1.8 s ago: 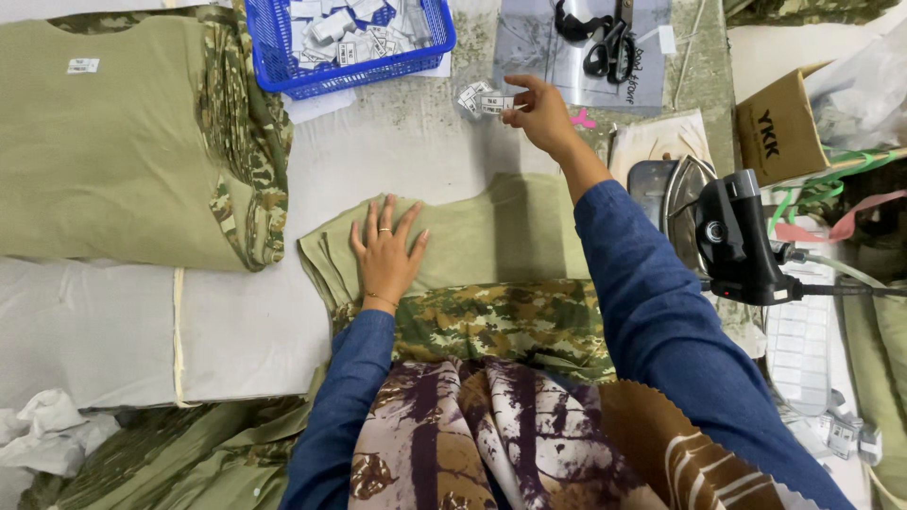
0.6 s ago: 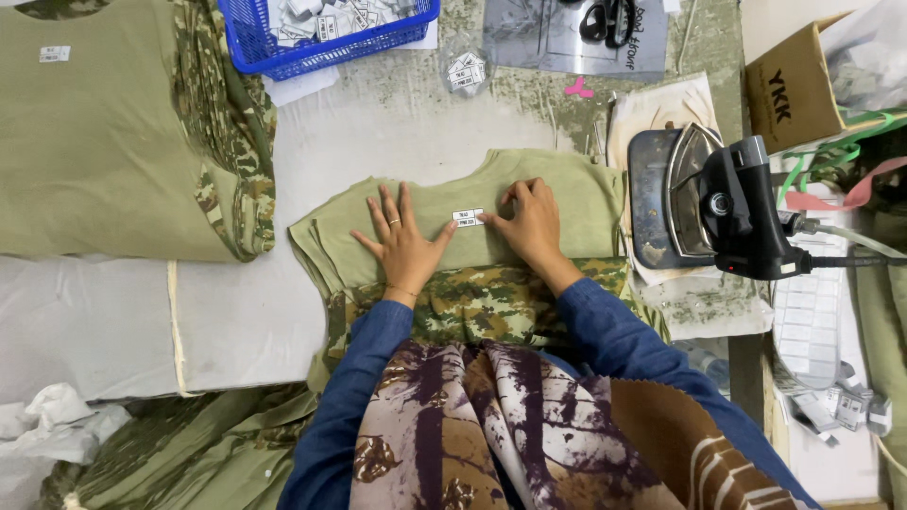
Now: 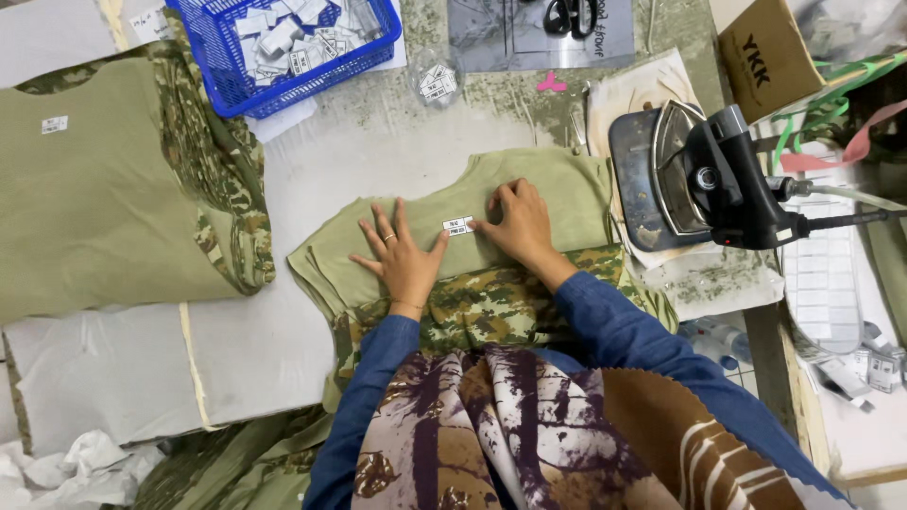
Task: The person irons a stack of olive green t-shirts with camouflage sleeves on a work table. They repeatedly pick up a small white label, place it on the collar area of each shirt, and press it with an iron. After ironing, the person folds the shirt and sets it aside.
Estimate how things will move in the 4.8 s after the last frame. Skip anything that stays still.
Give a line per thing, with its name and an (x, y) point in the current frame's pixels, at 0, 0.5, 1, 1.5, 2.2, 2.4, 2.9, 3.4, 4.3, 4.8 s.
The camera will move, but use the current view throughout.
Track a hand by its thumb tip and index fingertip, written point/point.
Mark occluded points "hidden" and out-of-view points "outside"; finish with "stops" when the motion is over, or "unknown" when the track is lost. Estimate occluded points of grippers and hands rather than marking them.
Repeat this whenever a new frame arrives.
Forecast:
black steam iron: (713, 180) (710, 173) (504, 215) (569, 195) (703, 177) stops
olive shirt with camouflage sleeves: hidden hidden hidden hidden hidden hidden (469, 289) (456, 234) stops
left hand: (445, 237)/(398, 199) (351, 231)/(316, 213) (317, 241)/(300, 222) (313, 242)/(299, 231) (453, 299)/(445, 283) (484, 342)/(467, 318) (391, 327)/(396, 309) (367, 223)/(357, 220) (394, 234)/(360, 205) (392, 234)/(362, 208)
right hand: (475, 226)/(495, 208) (707, 127)/(759, 117) (482, 240)/(497, 198) (537, 180)/(571, 155) (491, 345)/(494, 320) (485, 320)/(492, 313) (560, 284)/(542, 265) (533, 172)/(535, 166) (502, 107)/(509, 98) (439, 85)/(442, 79)

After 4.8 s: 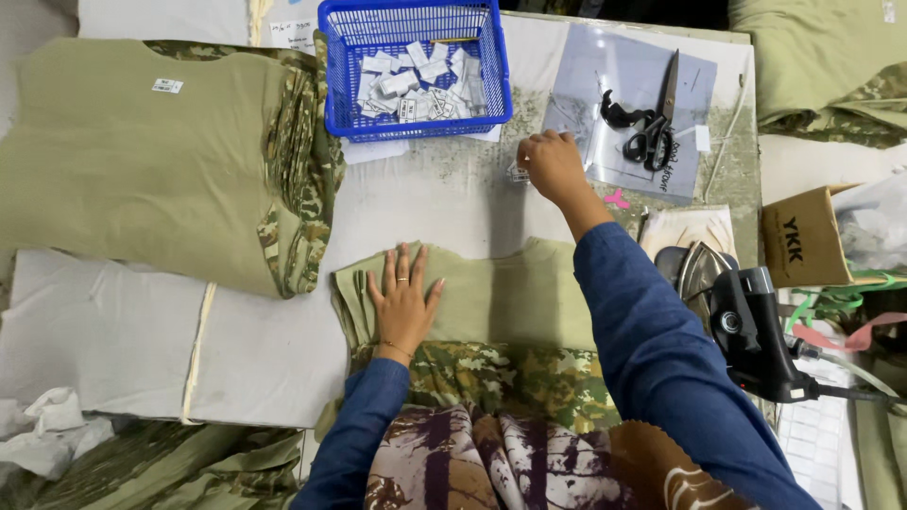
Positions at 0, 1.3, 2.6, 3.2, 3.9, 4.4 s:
black steam iron: (737, 320) (737, 320) (737, 320) (617, 297) (709, 310) (731, 323)
small white label: hidden (506, 316) (501, 293) stops
left hand: (443, 281)/(424, 248) (502, 317)/(496, 311) (480, 291)/(452, 258) (377, 264)/(361, 241) (362, 264)/(344, 245) (479, 354)/(475, 339)
right hand: (521, 164)/(526, 160) (509, 320)/(510, 305) (527, 305)/(546, 290) (583, 305)/(611, 280) (701, 262)/(725, 281) (505, 411)/(514, 397)

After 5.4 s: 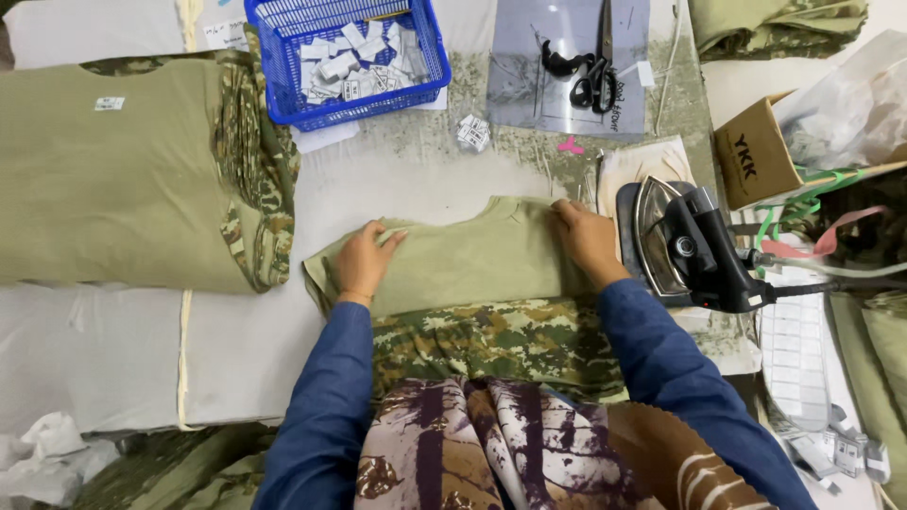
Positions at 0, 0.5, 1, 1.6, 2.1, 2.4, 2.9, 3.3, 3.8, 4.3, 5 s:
black steam iron: (692, 248) (692, 248) (692, 248) (692, 248) (692, 248) (692, 248) (692, 248) (692, 248) (692, 248) (692, 248) (482, 256)
small white label: hidden hidden hidden (461, 260) (427, 247) (428, 248) (454, 261) (471, 254) stops
small white label: hidden hidden hidden hidden (462, 235) (476, 147) hidden hidden hidden hidden hidden
left hand: (403, 236)/(384, 235) (422, 261)/(424, 233) (435, 260)/(421, 224) (467, 266)/(451, 245) (433, 250)/(436, 263) (432, 252)/(436, 260) (459, 264)/(447, 268) (448, 259)/(401, 228) (457, 261)/(407, 223) (436, 253)/(403, 226) (341, 256)/(325, 237)
right hand: (555, 219)/(554, 209) (503, 265)/(509, 218) (468, 130)/(469, 120) (479, 263)/(477, 257) (462, 254)/(457, 226) (472, 162)/(475, 149) (462, 259)/(463, 251) (489, 253)/(508, 244) (487, 255)/(509, 245) (563, 226)/(578, 212) (444, 282)/(452, 247)

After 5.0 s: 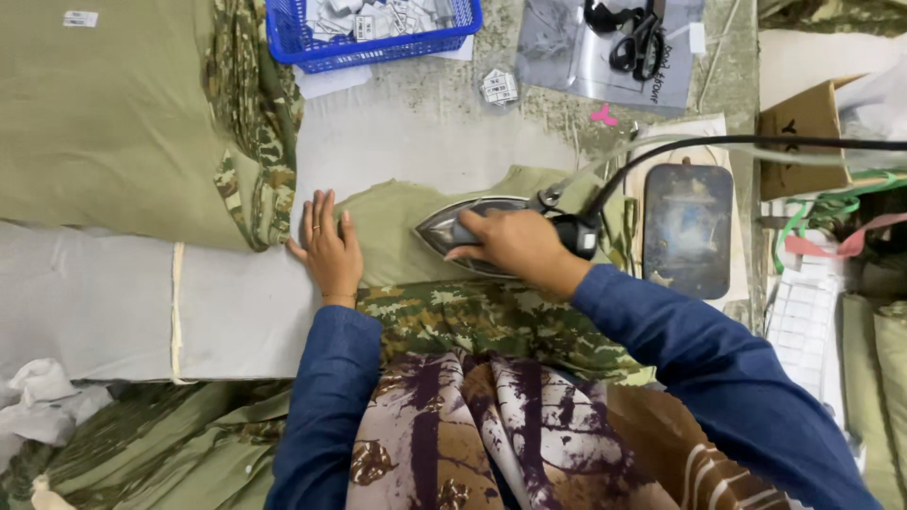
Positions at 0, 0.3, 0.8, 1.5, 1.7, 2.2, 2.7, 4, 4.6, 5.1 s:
black steam iron: (503, 237) (577, 230) (716, 245) (718, 239) (718, 239) (718, 239) (718, 239) (718, 239) (718, 239) (720, 231)
olive shirt with camouflage sleeves: hidden hidden hidden (484, 321) (486, 269) (483, 239) stops
left hand: (348, 220)/(332, 198) (345, 219)/(328, 200) (379, 228)/(339, 202) (403, 337)/(407, 325) (382, 257)/(372, 252) (388, 188)/(377, 183) (429, 226)/(409, 189) (475, 233)/(420, 190) (472, 237)/(422, 189) (388, 210)/(357, 186)
right hand: (460, 262)/(472, 225) (542, 213)/(572, 191) (674, 219)/(709, 187) (568, 329)/(565, 310) (597, 248)/(594, 243) (574, 166)/(584, 154) (503, 82)/(505, 84) (502, 233)/(523, 230) (500, 236)/(522, 231) (725, 186)/(758, 179)

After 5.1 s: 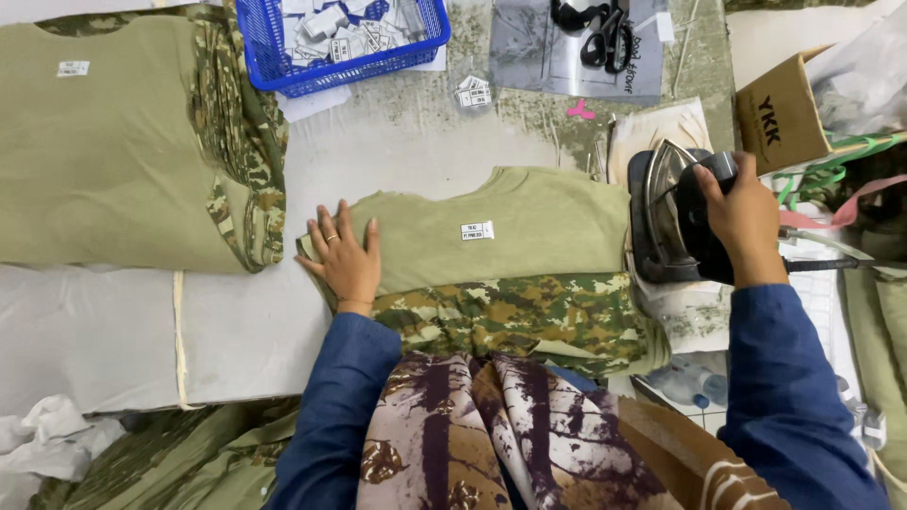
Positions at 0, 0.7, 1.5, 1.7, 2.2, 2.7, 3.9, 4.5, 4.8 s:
black steam iron: (701, 213) (529, 225) (709, 225) stops
small white label: hidden hidden hidden hidden hidden hidden hidden (461, 126) (475, 247)
olive shirt with camouflage sleeves: hidden hidden hidden hidden (474, 313) (475, 245) (465, 240) stops
left hand: (374, 223)/(343, 203) (329, 227)/(304, 213) (481, 317)/(473, 311) (485, 337)/(474, 325) (447, 325)/(452, 317) (382, 251)/(367, 244) (436, 237)/(425, 199) (422, 218)/(419, 193) (466, 254)/(457, 253)
right hand: (701, 168)/(735, 158) (485, 221)/(510, 191) (480, 339)/(490, 326) (489, 349)/(492, 333) (502, 319)/(501, 318) (569, 222)/(576, 212) (474, 88)/(477, 94) (473, 123)/(474, 122) (484, 242)/(482, 234)

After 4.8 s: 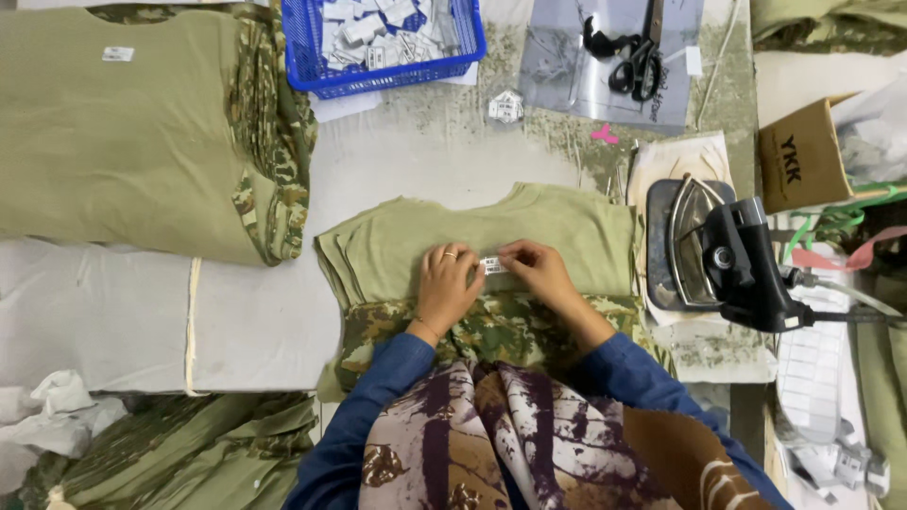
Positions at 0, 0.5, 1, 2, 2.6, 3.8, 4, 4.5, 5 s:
black steam iron: (728, 258) (728, 258) (728, 258) (696, 247) (592, 243) (723, 265) stops
olive shirt with camouflage sleeves: hidden hidden hidden hidden hidden (491, 345) (490, 340) (478, 286) (486, 261)
left hand: (483, 269)/(474, 268) (473, 253)/(428, 217) (474, 258)/(426, 215) (384, 232)/(361, 211) (353, 231)/(321, 217) (477, 340)/(481, 331) (463, 343)/(468, 331) (395, 267)/(388, 265) (409, 225)/(396, 225)
right hand: (502, 259)/(501, 251) (508, 251)/(527, 242) (507, 248)/(527, 239) (661, 214)/(692, 191) (557, 219)/(588, 196) (508, 341)/(511, 338) (514, 332)/(526, 337) (558, 284)/(569, 277) (557, 214)/(567, 217)

